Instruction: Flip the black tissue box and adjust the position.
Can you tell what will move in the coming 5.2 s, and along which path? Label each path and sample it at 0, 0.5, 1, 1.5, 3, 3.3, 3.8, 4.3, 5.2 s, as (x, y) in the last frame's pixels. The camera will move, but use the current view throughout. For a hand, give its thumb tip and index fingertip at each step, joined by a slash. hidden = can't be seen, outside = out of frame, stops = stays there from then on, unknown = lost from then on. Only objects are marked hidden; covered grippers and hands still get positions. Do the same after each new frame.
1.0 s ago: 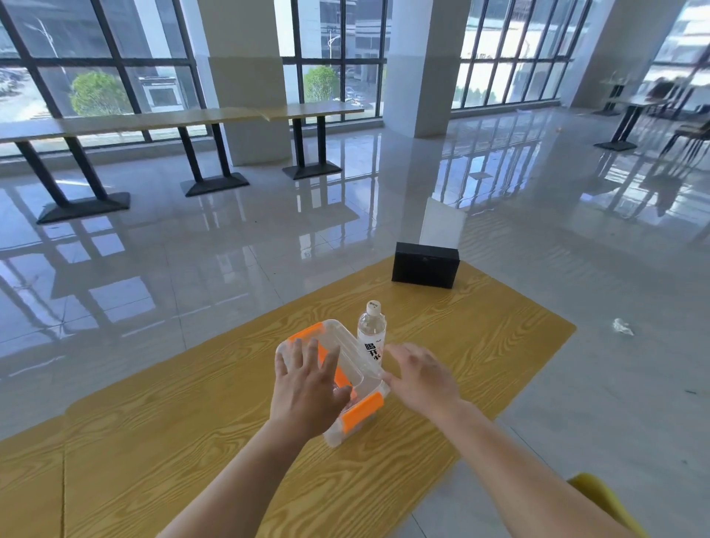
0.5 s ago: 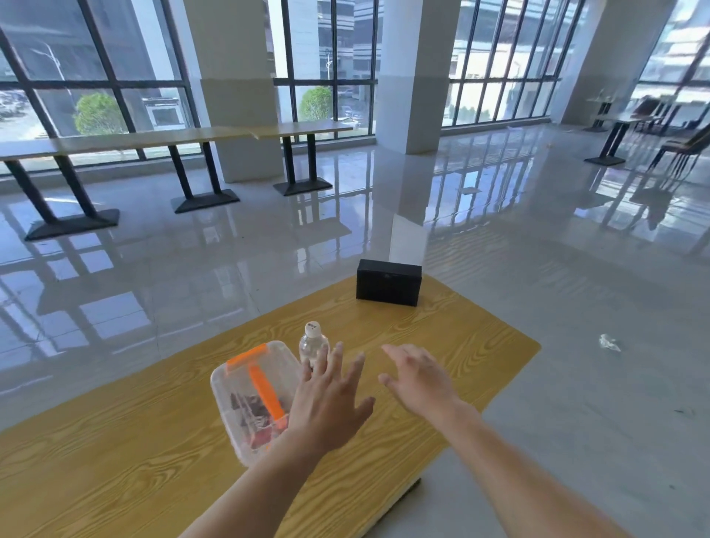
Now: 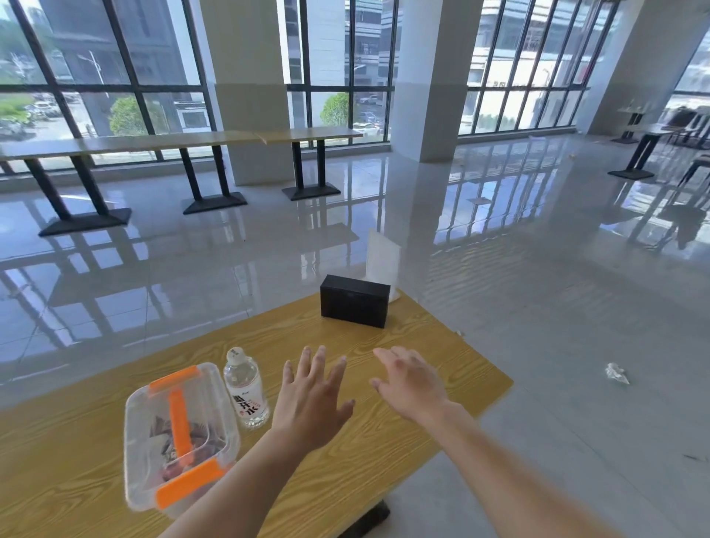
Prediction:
black tissue box: (355, 301) (355, 301) (355, 301) (356, 298) (361, 327) (361, 327) (359, 326) (352, 318) (345, 306)
left hand: (354, 397)/(343, 352) (359, 347)/(346, 315) (357, 315)/(344, 292) (355, 290)/(337, 276) (354, 326)/(332, 317) (363, 342)/(357, 320) (356, 335)/(354, 318) (348, 319)/(350, 304) (347, 307)/(345, 294)
right hand: (371, 374)/(376, 342) (379, 334)/(382, 313) (383, 306)/(385, 290) (380, 304)/(380, 276) (394, 323)/(385, 305) (391, 323)/(385, 304) (384, 322)/(374, 309) (375, 312)/(367, 304) (372, 298)/(360, 290)

